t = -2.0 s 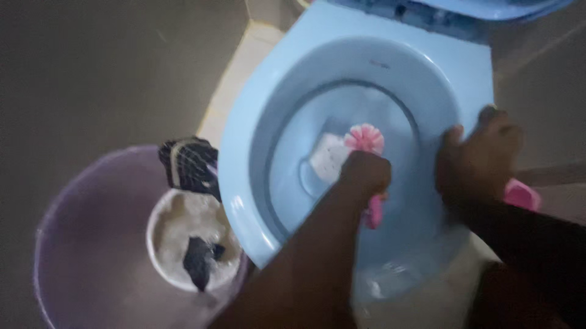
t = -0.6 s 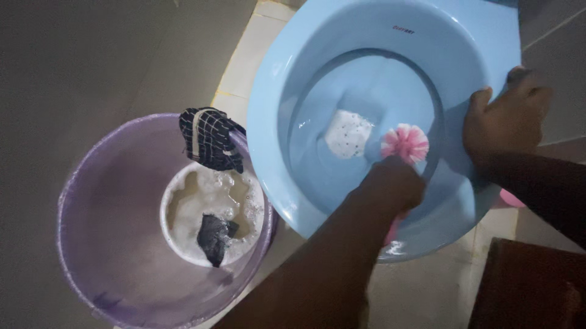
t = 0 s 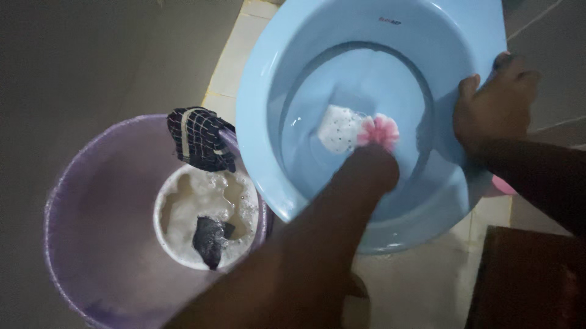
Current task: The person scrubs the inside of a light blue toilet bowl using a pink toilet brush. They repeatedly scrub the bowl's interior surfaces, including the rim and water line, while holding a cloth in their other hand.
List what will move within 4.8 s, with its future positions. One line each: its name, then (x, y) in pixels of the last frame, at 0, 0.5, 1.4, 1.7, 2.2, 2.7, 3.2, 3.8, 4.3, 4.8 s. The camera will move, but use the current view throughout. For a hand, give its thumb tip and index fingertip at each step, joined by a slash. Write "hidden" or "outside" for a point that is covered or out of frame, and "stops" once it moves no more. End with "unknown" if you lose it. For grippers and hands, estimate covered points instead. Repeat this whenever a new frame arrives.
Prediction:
pink toilet brush: hidden hidden hidden hidden hidden hidden hidden (372, 134) (356, 142) (358, 138)

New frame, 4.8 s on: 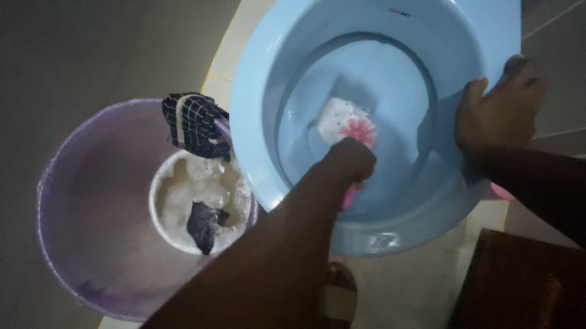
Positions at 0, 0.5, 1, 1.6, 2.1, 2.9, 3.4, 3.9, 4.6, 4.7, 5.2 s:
pink toilet brush: (358, 135) (364, 133) (370, 135) (350, 145) (366, 128) (387, 121) (389, 113) (384, 122) (358, 146) (349, 154) (349, 152)
left hand: (362, 169)/(359, 173) (369, 169)/(365, 169) (374, 172)/(370, 168) (359, 179)/(354, 171) (373, 166)/(367, 155) (394, 163)/(381, 147) (408, 160)/(394, 137) (395, 158)/(384, 142) (356, 191)/(352, 193) (342, 199)/(338, 200) (345, 194)/(340, 193)

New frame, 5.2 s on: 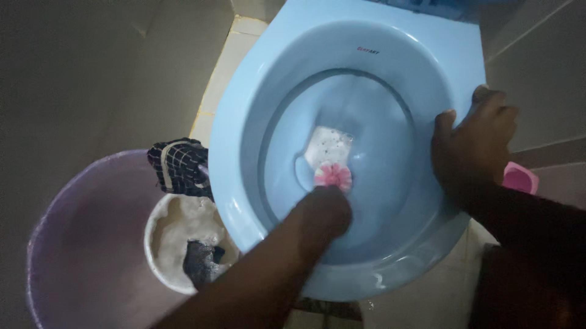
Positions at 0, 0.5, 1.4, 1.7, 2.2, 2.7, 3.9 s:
pink toilet brush: (333, 181) (335, 175) (380, 174) (378, 138) (343, 136) (344, 114) (361, 152)
left hand: (333, 224)/(328, 223) (340, 218)/(335, 215) (368, 210)/(366, 211) (376, 169)/(369, 147) (348, 152)/(346, 140) (360, 142)/(348, 128) (376, 189)/(375, 184)

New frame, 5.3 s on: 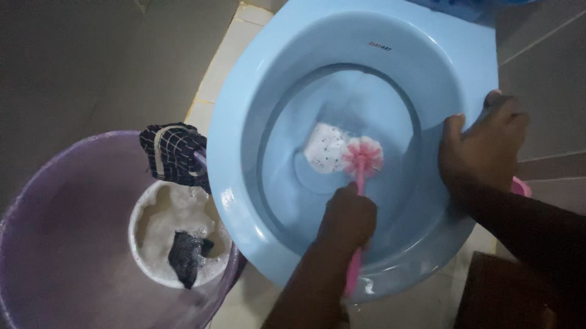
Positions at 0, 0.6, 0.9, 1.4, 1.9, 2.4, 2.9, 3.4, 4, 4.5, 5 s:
pink toilet brush: (361, 173) (344, 163) (353, 176) (343, 178) (352, 169) (350, 163) (362, 151) (364, 145) (381, 141) (386, 140) (363, 158)
left hand: (359, 223)/(358, 217) (351, 206)/(348, 201) (355, 221)/(351, 215) (353, 207)/(347, 211) (362, 203)/(356, 204) (366, 203)/(357, 201) (382, 187)/(369, 181) (388, 178)/(372, 173) (397, 179)/(384, 174) (397, 184)/(391, 176) (388, 199)/(380, 188)
right hand: (457, 121)/(499, 102) (457, 119)/(500, 99) (459, 120)/(502, 104) (457, 118)/(501, 96) (457, 117)/(501, 98) (457, 118)/(499, 98) (456, 118)/(500, 96) (457, 119)/(502, 99) (464, 125)/(511, 106) (463, 123)/(507, 101) (460, 122)/(505, 99)

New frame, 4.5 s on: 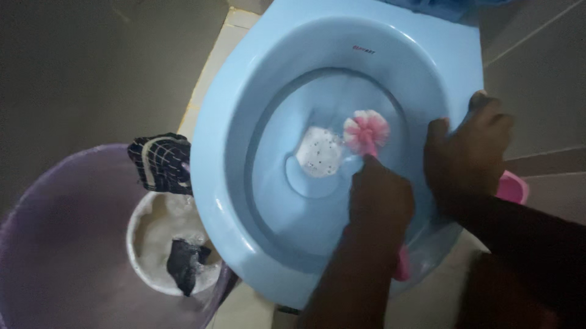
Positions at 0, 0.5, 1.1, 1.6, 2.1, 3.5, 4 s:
pink toilet brush: (368, 143) (348, 161) (315, 168) (322, 178) (290, 152) (288, 153) (272, 150)
left hand: (381, 186)/(375, 178) (373, 201)/(365, 190) (341, 205)/(349, 192) (265, 163)/(264, 148) (260, 170)/(248, 129) (265, 168)/(261, 136) (271, 169)/(261, 139)
right hand: (439, 125)/(480, 103) (437, 124)/(478, 100) (315, 207)/(330, 197) (340, 203)/(349, 211) (298, 178)/(303, 169) (297, 177)/(309, 191) (296, 189)/(306, 185)

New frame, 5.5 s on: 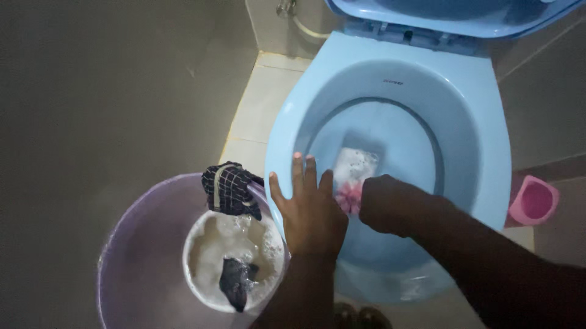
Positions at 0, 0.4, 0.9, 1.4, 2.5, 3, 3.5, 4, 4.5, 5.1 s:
pink toilet brush: (352, 198) (357, 197) (359, 202) (359, 197) (360, 201) (357, 197) (359, 194) (363, 193) (360, 183) (346, 167)
right hand: (376, 217)/(387, 224) (378, 215)/(390, 219) (383, 219)/(388, 220) (381, 214)/(391, 217) (383, 215)/(399, 224) (385, 218)/(393, 219) (377, 224)/(385, 220) (381, 217)/(388, 217) (395, 208)/(387, 199) (346, 196)/(346, 185)

